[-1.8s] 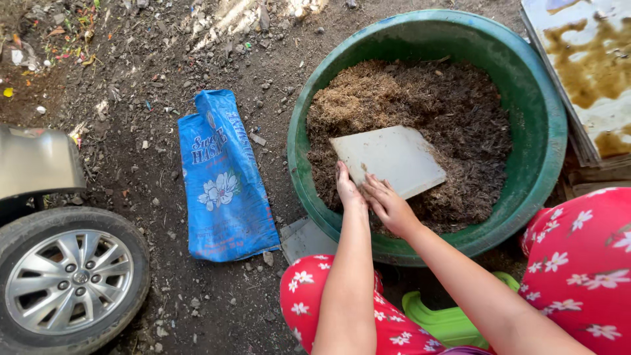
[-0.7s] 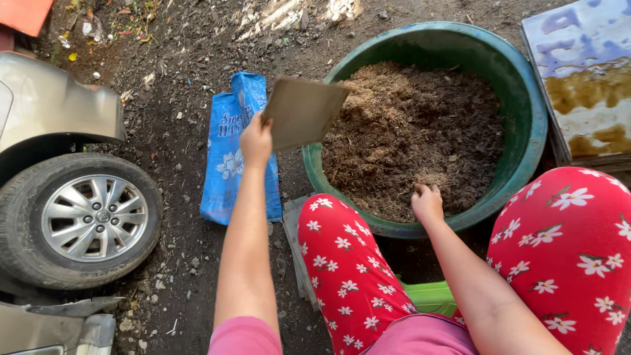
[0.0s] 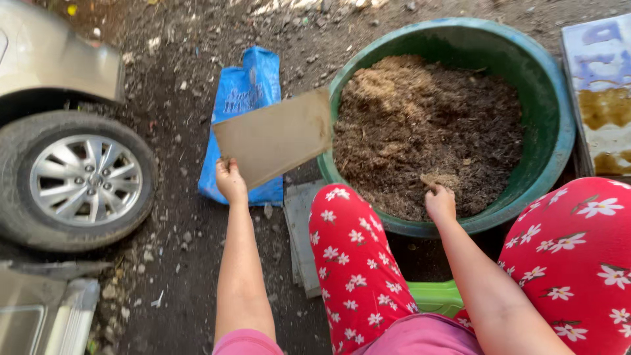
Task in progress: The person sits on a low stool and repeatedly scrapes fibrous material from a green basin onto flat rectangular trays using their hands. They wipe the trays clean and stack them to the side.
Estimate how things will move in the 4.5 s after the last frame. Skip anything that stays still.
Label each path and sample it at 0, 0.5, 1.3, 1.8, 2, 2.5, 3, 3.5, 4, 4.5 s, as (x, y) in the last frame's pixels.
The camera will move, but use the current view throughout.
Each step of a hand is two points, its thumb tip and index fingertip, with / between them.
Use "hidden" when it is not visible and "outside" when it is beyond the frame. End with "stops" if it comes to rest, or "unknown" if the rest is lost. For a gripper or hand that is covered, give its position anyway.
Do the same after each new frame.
pale rectangular metal tray: (274, 138) (278, 253) (315, 240) (310, 242) (303, 241) (307, 205) stops
grease-stained rectangular metal tray: (603, 97) (603, 97) (603, 97) (603, 97) (603, 97) (603, 97) (603, 97) (603, 97) outside outside
left hand: (232, 156)/(230, 155) (272, 286)/(276, 288) (331, 274)/(339, 283) (321, 280)/(323, 283) (313, 278)/(314, 283) (283, 180)/(270, 176) (403, 100)/(392, 81) (406, 129)/(394, 109) (410, 128)/(397, 108) (412, 131)/(400, 111)
right hand: (429, 191)/(432, 185) (421, 192)/(423, 181) (463, 163)/(466, 154) (476, 162)/(475, 152) (466, 147)/(470, 135) outside outside outside outside outside

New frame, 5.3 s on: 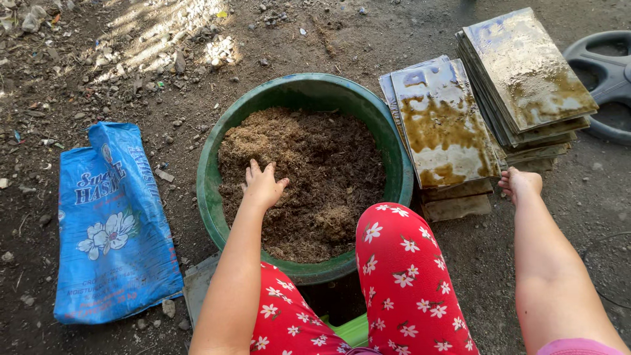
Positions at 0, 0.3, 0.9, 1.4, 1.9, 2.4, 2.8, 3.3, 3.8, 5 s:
grease-stained rectangular metal tray: (444, 123) (444, 124) (445, 123) (448, 121) (433, 83) (305, 136) (288, 177) (282, 204) (289, 203) (292, 209)
handful of brown fibrous material: hidden hidden hidden hidden hidden hidden hidden hidden (340, 208) (279, 212)
right hand: (506, 161)/(498, 168) (510, 163)/(499, 170) (512, 163)/(505, 167) (497, 153)/(499, 165) (486, 94)/(492, 91) (319, 154)/(320, 146) (299, 217)/(293, 224) (333, 242)/(339, 213) (338, 218)/(342, 205) (282, 223)/(285, 208)

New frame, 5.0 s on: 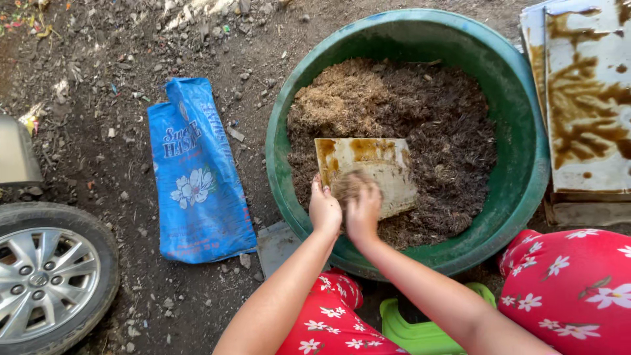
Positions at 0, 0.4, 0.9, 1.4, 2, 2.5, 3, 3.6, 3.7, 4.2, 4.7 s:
grease-stained rectangular metal tray: (367, 176) (370, 177) (356, 183) (368, 172) (373, 164) (367, 164) (375, 164) (365, 169) stops
handful of brown fibrous material: (353, 184) (414, 178) (397, 144) (376, 159) (353, 125) (376, 167) (344, 114) (371, 182) (349, 185) (425, 167) hidden
left hand: (325, 188)/(319, 175) (333, 189)/(326, 173) (324, 194)/(316, 180) (332, 172)/(326, 161) (332, 156)/(330, 148) (317, 157)/(325, 150) (329, 157)/(333, 151) (300, 165)/(318, 157) (299, 164)/(321, 155) (307, 158)/(318, 152) (315, 160)/(325, 157)
right hand: (356, 198)/(360, 180) (405, 176)/(416, 174) (392, 149)/(399, 146) (372, 164)/(383, 156) (346, 132)/(357, 119) (363, 172)/(371, 163) (335, 124)/(343, 114) (359, 192)/(366, 185) (346, 199)/(352, 189) (420, 164)/(430, 165) (423, 214)/(454, 179)

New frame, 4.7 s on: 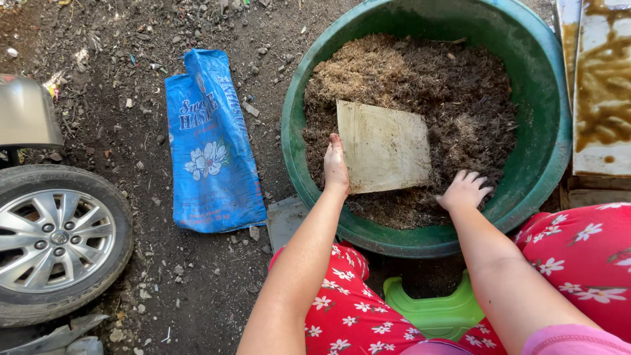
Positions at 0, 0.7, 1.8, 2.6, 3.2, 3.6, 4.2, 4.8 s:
handful of brown fibrous material: hidden hidden (443, 185) (375, 136) (385, 155) (354, 153) (352, 187) (355, 133)
left hand: (331, 135)/(340, 135) (326, 140)/(332, 140) (356, 132)/(339, 121) (347, 135)/(354, 127) (337, 139)/(351, 136) (327, 137)/(336, 135) (318, 132)/(342, 131) (335, 140)/(328, 139)
right hand: (434, 198)/(469, 165) (430, 216)/(445, 176) (430, 217)/(437, 185) (370, 142)/(377, 130) (381, 154)/(400, 134) (350, 168)/(359, 147) (352, 197)/(351, 178) (363, 133)/(363, 110)

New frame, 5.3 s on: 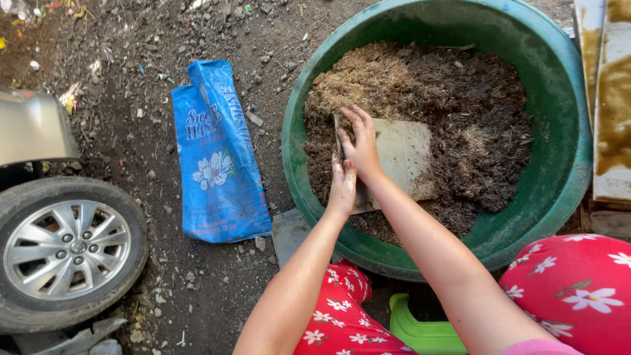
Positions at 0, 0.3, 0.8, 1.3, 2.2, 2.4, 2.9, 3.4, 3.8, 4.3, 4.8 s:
grease-stained rectangular metal tray: (385, 163) (372, 166) (374, 164) (381, 161) (382, 160) (362, 162) (379, 173) (379, 187) (382, 185) (385, 183) (393, 172)
handful of brown fibrous material: (348, 128) (409, 132) (392, 125) (348, 154) (456, 150) (460, 157) (470, 173) (396, 150) (452, 171) (378, 186) (380, 170)
left hand: (349, 160)/(335, 150) (349, 162)/(331, 154) (343, 161)/(326, 154) (347, 158)/(329, 150) (346, 163)/(332, 149) (312, 164)/(297, 151) (330, 180)/(318, 168) (327, 201)/(315, 192) (336, 197)/(326, 188) (335, 193)/(322, 180) (341, 179)/(330, 163)
right hand: (347, 133)/(352, 113) (393, 126)/(401, 120) (373, 130)/(384, 119) (350, 159)/(345, 147) (440, 160)/(449, 143) (452, 173)/(465, 143) (446, 182)/(470, 154) (389, 164)/(385, 150) (441, 174)/(446, 159) (374, 198)/(371, 185) (377, 171)/(380, 160)

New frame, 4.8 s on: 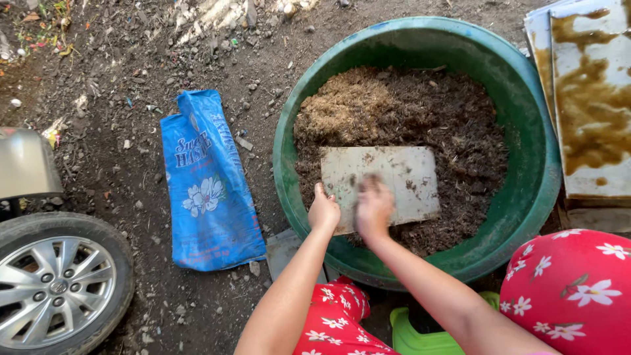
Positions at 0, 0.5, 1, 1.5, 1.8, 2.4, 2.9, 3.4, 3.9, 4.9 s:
grease-stained rectangular metal tray: (381, 187) (382, 190) (397, 151) (369, 170) (356, 188) (364, 194) (371, 199) (355, 196) (360, 191) (383, 202)
handful of brown fibrous material: (369, 185) (438, 164) (449, 177) (441, 193) (437, 203) (427, 223) (359, 185) (388, 188) (407, 189) (410, 156)
left hand: (332, 197)/(320, 182) (346, 200)/(332, 185) (339, 165)/(341, 141) (318, 157)/(329, 151) (310, 171)/(296, 158) (324, 189)/(321, 179) (323, 203)/(323, 198) (318, 196)/(318, 193) (322, 185)/(321, 182) (353, 209)/(351, 199)
right hand: (366, 187)/(368, 176) (428, 163)/(431, 154) (438, 175)/(446, 170) (390, 246)/(407, 205) (409, 252)/(409, 218) (418, 243)/(414, 231) (349, 192)/(353, 171) (379, 188)/(379, 182) (408, 187)/(409, 183) (404, 149)/(407, 143)

